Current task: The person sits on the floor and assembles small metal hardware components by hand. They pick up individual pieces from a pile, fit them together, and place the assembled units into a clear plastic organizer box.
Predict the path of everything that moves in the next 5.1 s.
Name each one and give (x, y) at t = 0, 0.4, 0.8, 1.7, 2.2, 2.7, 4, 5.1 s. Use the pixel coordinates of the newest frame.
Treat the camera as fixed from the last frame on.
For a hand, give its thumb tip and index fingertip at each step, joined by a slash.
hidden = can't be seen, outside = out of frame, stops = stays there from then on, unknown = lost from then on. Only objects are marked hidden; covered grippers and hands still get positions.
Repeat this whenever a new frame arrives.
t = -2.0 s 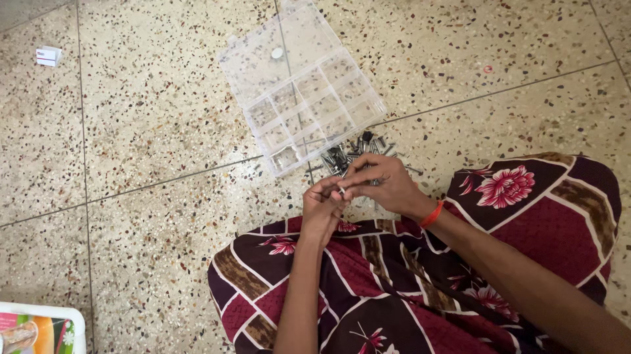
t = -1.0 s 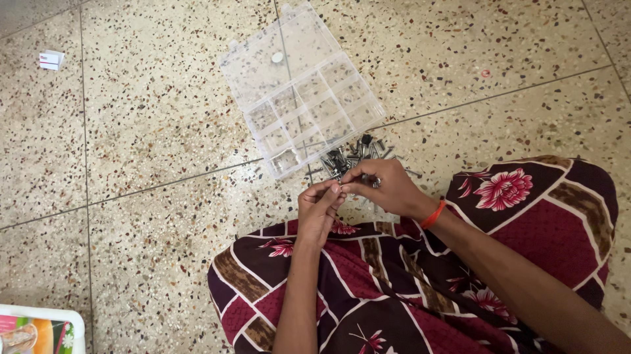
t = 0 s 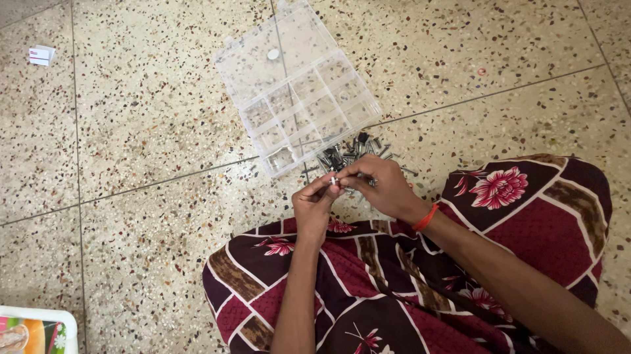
right hand: (344, 183)/(342, 175) (349, 173)/(344, 163) (354, 170)/(351, 147) (365, 165)/(377, 155) (346, 179)/(340, 176) (346, 186)/(341, 183) (347, 183)/(351, 177) (340, 186)/(338, 173)

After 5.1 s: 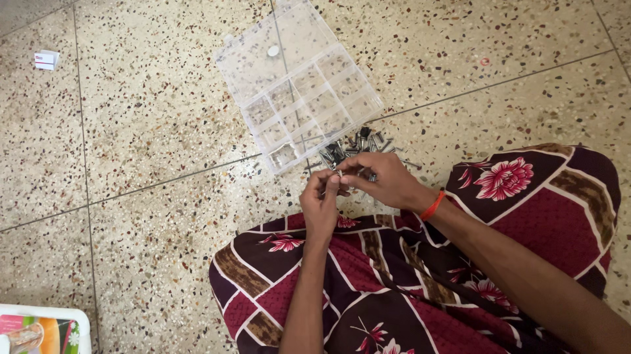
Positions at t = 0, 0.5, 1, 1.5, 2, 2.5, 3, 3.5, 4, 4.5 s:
small white nut: (340, 173) (344, 175) (344, 179) (342, 180) (342, 179) (337, 182) (339, 188) (339, 185) (336, 184) (337, 190)
left hand: (335, 175)/(339, 175) (339, 176)/(340, 174) (337, 177)/(345, 190) (333, 177)/(342, 184) (336, 178)/(340, 177) (334, 179)/(338, 175) (336, 182)/(341, 180) (334, 180)/(340, 179) (335, 181)/(338, 180) (333, 180)/(337, 187)
right hand: (343, 181)/(340, 168) (347, 182)/(344, 170) (347, 187)/(345, 177) (346, 187)/(343, 178) (345, 185)/(344, 172) (344, 183)/(335, 176) (344, 188)/(337, 184) (344, 184)/(338, 181) (343, 185)/(334, 181) (344, 191)/(338, 188)

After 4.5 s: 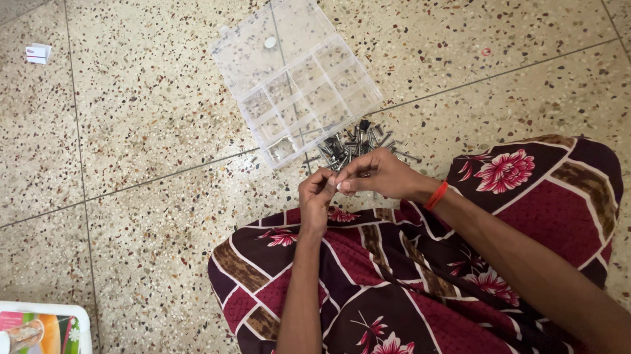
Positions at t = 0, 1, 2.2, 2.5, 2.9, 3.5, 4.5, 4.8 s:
small white nut: (338, 185) (337, 179) (334, 177) (337, 176) (337, 175) (337, 176) (341, 164) (339, 165)
left hand: (334, 175)/(338, 181) (331, 170)/(339, 184) (332, 177)/(331, 170) (331, 177)/(332, 171) (331, 174)/(334, 171) (334, 177)/(336, 172) (334, 171)/(337, 167) (334, 171)/(334, 167)
right hand: (345, 185)/(338, 183) (345, 183)/(335, 176) (342, 183)/(338, 173) (342, 182)/(336, 172) (342, 182)/(335, 169) (339, 180)/(335, 177) (348, 166)/(337, 160) (349, 167)/(341, 161)

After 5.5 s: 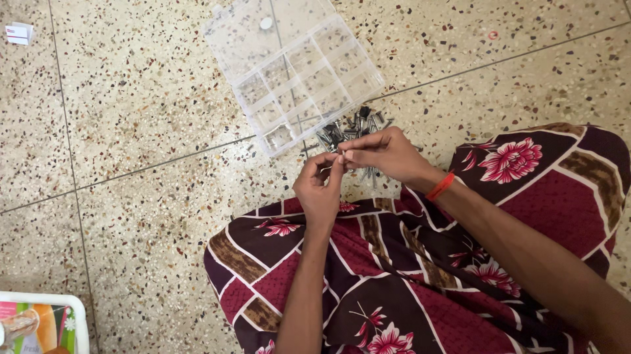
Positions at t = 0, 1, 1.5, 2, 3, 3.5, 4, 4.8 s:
small white nut: (342, 152) (345, 153) (342, 153) (342, 153) (340, 157) (341, 155) (347, 170) (345, 167)
left hand: (339, 160)/(336, 153) (337, 161)/(335, 152) (336, 159)/(334, 152) (337, 160)/(336, 151) (336, 162)/(335, 151) (335, 165)/(335, 155) (341, 176)/(342, 169) (345, 176)/(341, 167)
right hand: (352, 156)/(341, 147) (355, 154)/(344, 146) (353, 154)/(343, 145) (351, 155)/(345, 145) (349, 160)/(345, 152) (349, 160)/(342, 149) (354, 174)/(346, 165) (353, 163)/(345, 159)

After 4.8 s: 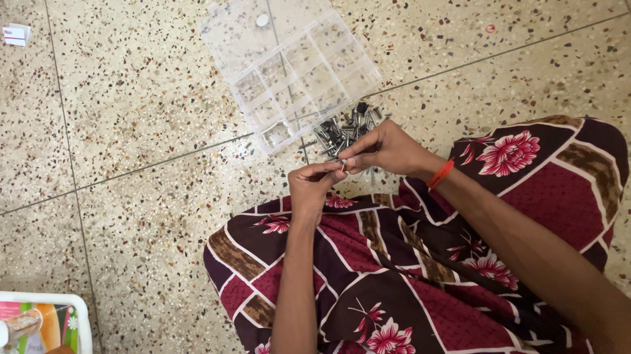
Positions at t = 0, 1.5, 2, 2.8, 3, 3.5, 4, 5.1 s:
small white nut: (343, 164) (342, 166) (338, 155) (341, 175) (339, 174) (336, 167) (329, 159) hidden
small metal screw: (341, 165) hidden (336, 156) hidden hidden hidden (327, 160) (226, 169)
left hand: (344, 173)/(339, 165) (341, 171)/(339, 165) (338, 162)/(332, 155) (342, 179)/(340, 173) (340, 178)/(337, 173) (337, 170)/(337, 165) (332, 165)/(331, 152) (228, 163)/(229, 157)
right hand: (351, 161)/(343, 156) (349, 167)/(343, 161) (346, 157)/(340, 151) (346, 179)/(345, 167) (343, 176)/(341, 165) (340, 172)/(339, 162) (338, 162)/(335, 154) (274, 139)/(289, 137)

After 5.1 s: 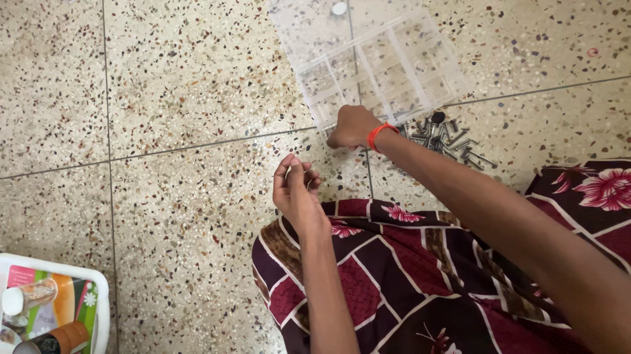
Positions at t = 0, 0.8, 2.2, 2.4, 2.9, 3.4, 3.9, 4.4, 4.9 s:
small metal screw: (290, 169) (292, 168) (311, 166) (344, 164) hidden hidden hidden hidden hidden
long metal bolt: hidden hidden hidden hidden hidden (480, 170) (498, 149) (498, 154) hidden
left hand: (294, 163)/(294, 156) (297, 160)/(297, 155) (324, 162)/(326, 155) (356, 161)/(355, 158) (417, 199)/(407, 154) (427, 201)/(416, 161) (404, 180)/(408, 167) (424, 184)/(419, 170) (413, 182)/(408, 176)
right hand: (335, 143)/(350, 143) (338, 140)/(339, 141) (376, 138)/(373, 145) (448, 174)/(443, 162) (469, 198)/(470, 143) (473, 203)/(488, 166) (494, 163)/(489, 148) (487, 170)/(483, 155) (472, 193)/(470, 151)

